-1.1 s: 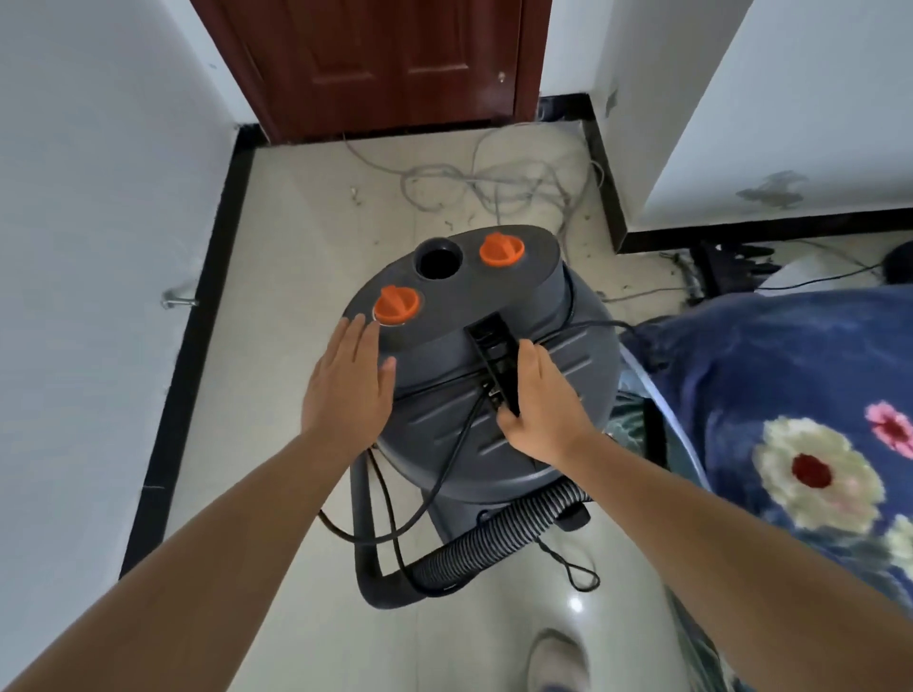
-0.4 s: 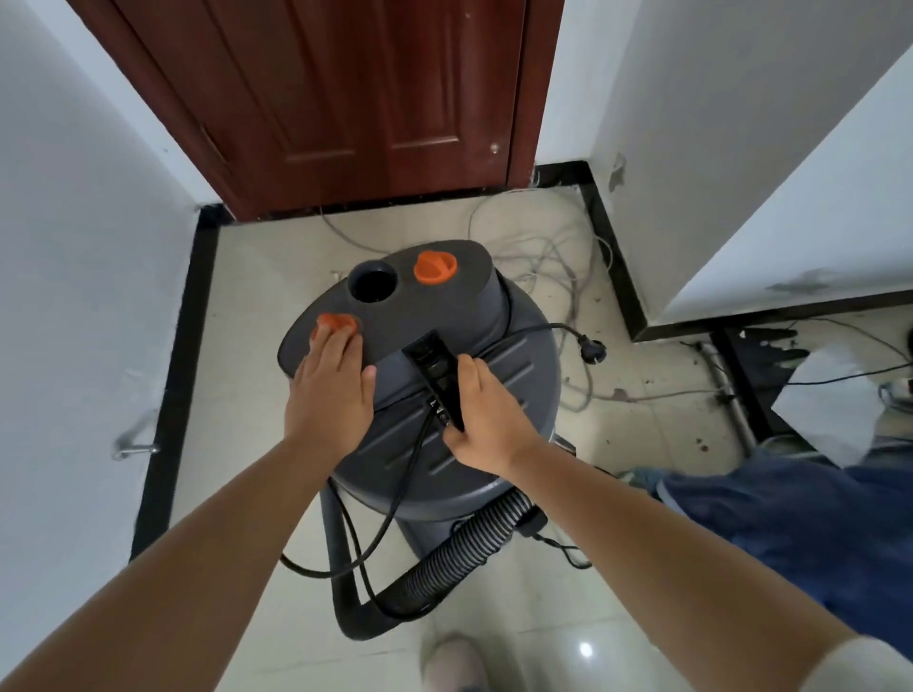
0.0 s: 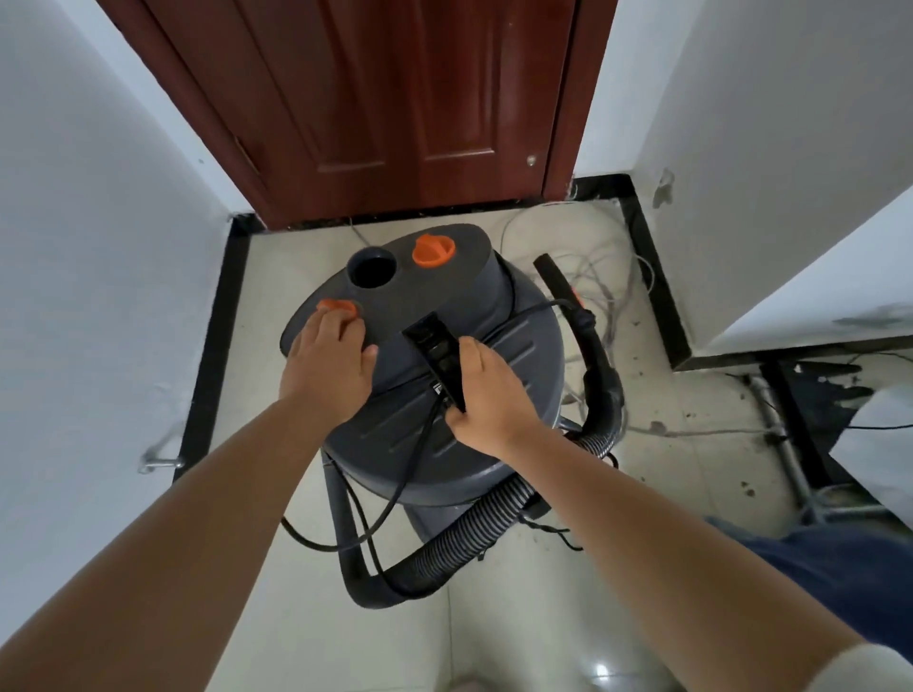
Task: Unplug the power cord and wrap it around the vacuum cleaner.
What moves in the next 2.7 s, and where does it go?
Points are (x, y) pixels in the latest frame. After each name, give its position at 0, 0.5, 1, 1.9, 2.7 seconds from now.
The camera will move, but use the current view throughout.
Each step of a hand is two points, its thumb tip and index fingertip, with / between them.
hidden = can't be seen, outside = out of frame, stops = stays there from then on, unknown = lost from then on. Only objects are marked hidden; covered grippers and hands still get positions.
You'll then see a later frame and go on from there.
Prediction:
grey canister vacuum cleaner: (428, 371) (544, 423) (815, 449) (909, 416) (908, 401)
left hand: (368, 347)/(354, 324) (505, 408)/(465, 360) (820, 471)/(755, 415) outside/(853, 327) outside/(868, 284)
right hand: (443, 401)/(454, 327) (599, 438)/(571, 363) outside/(840, 358) outside/(911, 315) outside

